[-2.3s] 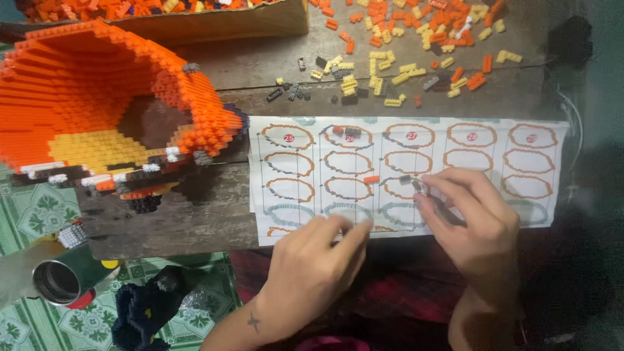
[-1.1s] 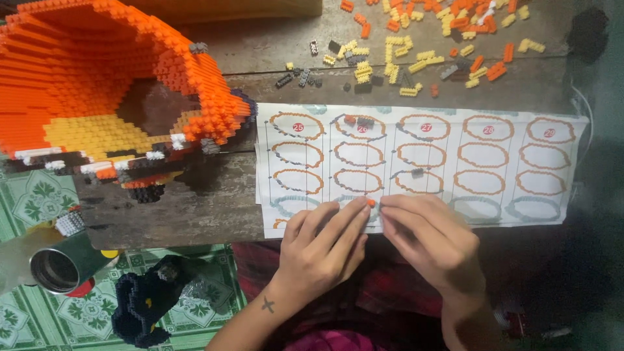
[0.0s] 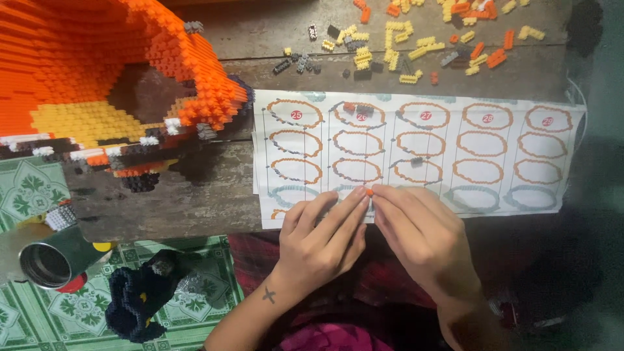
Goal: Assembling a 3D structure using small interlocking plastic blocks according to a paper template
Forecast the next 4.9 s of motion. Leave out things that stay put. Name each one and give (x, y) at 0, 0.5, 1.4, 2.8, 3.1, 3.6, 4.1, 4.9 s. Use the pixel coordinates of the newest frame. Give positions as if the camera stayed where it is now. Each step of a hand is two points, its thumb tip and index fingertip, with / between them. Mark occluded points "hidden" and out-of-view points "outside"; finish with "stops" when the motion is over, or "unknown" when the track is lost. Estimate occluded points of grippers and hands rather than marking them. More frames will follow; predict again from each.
small orange block: (370, 192) (378, 194) (395, 187) (343, 187) (343, 186) hidden hidden hidden
left hand: (363, 222)/(368, 198) (362, 221)/(362, 203) (376, 196)/(371, 184) (337, 191)/(333, 190) (336, 190)/(334, 189) (336, 193)/(334, 193) stops
right hand: (376, 204)/(376, 198) (385, 203)/(384, 198) (398, 192)/(399, 190) (350, 195)/(348, 189) (347, 194)/(348, 190) stops

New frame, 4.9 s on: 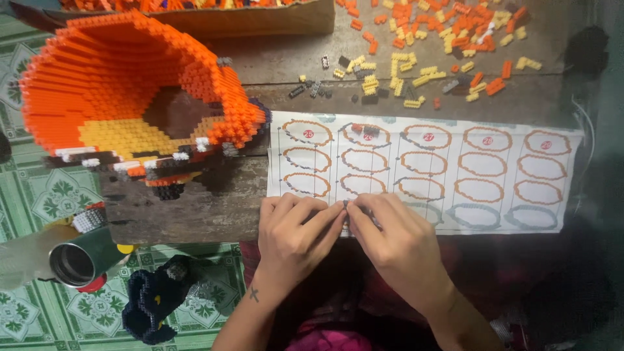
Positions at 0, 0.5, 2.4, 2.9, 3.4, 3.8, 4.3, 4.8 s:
small gray block: (345, 204) (348, 205) (370, 203) (369, 195) (369, 186) (360, 168) (369, 173) (379, 178)
left hand: (343, 206)/(339, 211) (344, 209)/(340, 211) outside outside outside outside (248, 3)/outside outside
right hand: (354, 208)/(355, 208) (363, 210)/(358, 202) (380, 208)/(371, 195) unknown

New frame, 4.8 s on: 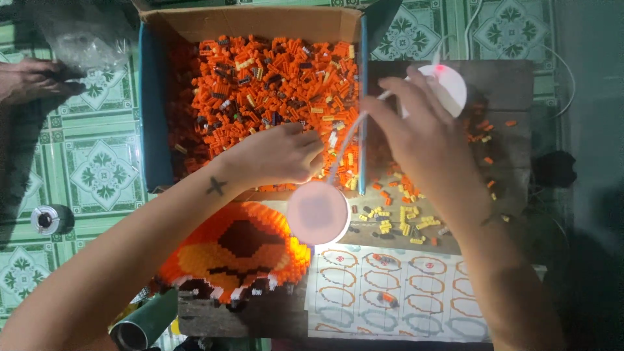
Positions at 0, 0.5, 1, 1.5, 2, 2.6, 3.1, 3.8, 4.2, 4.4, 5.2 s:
gooseneck desk lamp with pink head: (318, 213) (380, 173) (405, 167) (399, 195) (430, 208) (418, 134) (390, 105) (488, 139) (473, 125) (480, 110) (414, 127)
left hand: (303, 155)/(304, 156) (318, 157)/(324, 150) (289, 146)/(296, 149) (284, 148)/(270, 168) (397, 207)/(429, 198) (373, 99)/(418, 108) (325, 76)/(389, 75) (433, 114)/(475, 123) (408, 112)/(466, 109) (425, 105)/(457, 95) (342, 122)/(398, 113)
right hand: (377, 129)/(369, 104) (449, 67)/(433, 67) (456, 65)/(432, 65) (449, 67)/(428, 67) (412, 95)/(429, 75) (438, 95)/(441, 61) (438, 88)/(450, 43) (483, 45)/(469, 43) (465, 77)/(476, 42) (479, 67)/(494, 24) (414, 84)/(418, 44)

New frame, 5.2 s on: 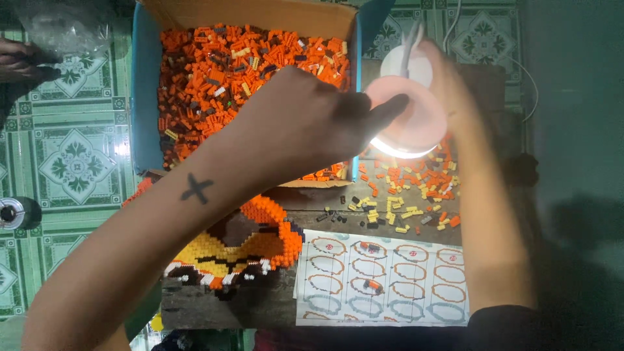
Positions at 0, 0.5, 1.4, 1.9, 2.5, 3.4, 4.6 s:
gooseneck desk lamp with pink head: (405, 117) (381, 112) (383, 46) (388, 65) (376, 61) stops
left hand: (338, 110)/(392, 101) (324, 99)/(380, 88) (312, 9)/(317, 12) (277, 125)/(247, 153) (360, 276)/(358, 271) (279, 144)/(282, 124) (271, 60)/(301, 36)
right hand: (400, 83)/(404, 46) (409, 119)/(414, 82) (397, 117)/(414, 70) (399, 122)/(417, 74) (355, 223)/(320, 232) (331, 240)/(351, 268) (324, 239)/(350, 270)

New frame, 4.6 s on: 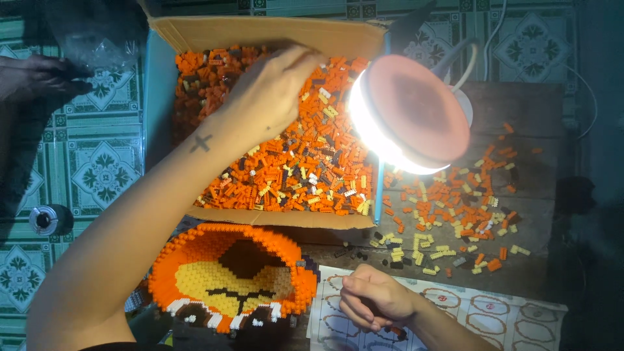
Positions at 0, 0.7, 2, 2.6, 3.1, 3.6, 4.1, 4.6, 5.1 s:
left hand: (289, 84)/(322, 58) (317, 164)/(297, 185) (299, 102)/(301, 115) (304, 100)/(303, 100) (313, 94)/(319, 90) (307, 84)/(306, 90) (314, 90)/(313, 92) (324, 112)/(302, 125) (313, 125)/(321, 122)

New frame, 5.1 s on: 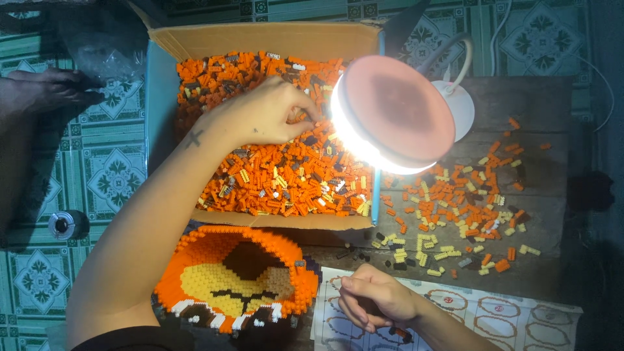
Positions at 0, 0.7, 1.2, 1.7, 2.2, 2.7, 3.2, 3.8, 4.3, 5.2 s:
left hand: (313, 126)/(320, 123) (310, 116)/(313, 114) (316, 118)/(315, 122) (327, 247)/(317, 262) (375, 315)/(376, 313) (381, 330)/(370, 320) (231, 131)/(239, 112) (235, 128)/(226, 119) (221, 110)/(227, 107) (253, 74)/(251, 60)
right hand: (340, 283)/(362, 321) (343, 280)/(363, 321) (342, 280)/(363, 320) (351, 258)/(343, 291) (348, 259)/(353, 288) (348, 265)/(347, 285) (341, 274)/(368, 323) (343, 272)/(368, 322) stops

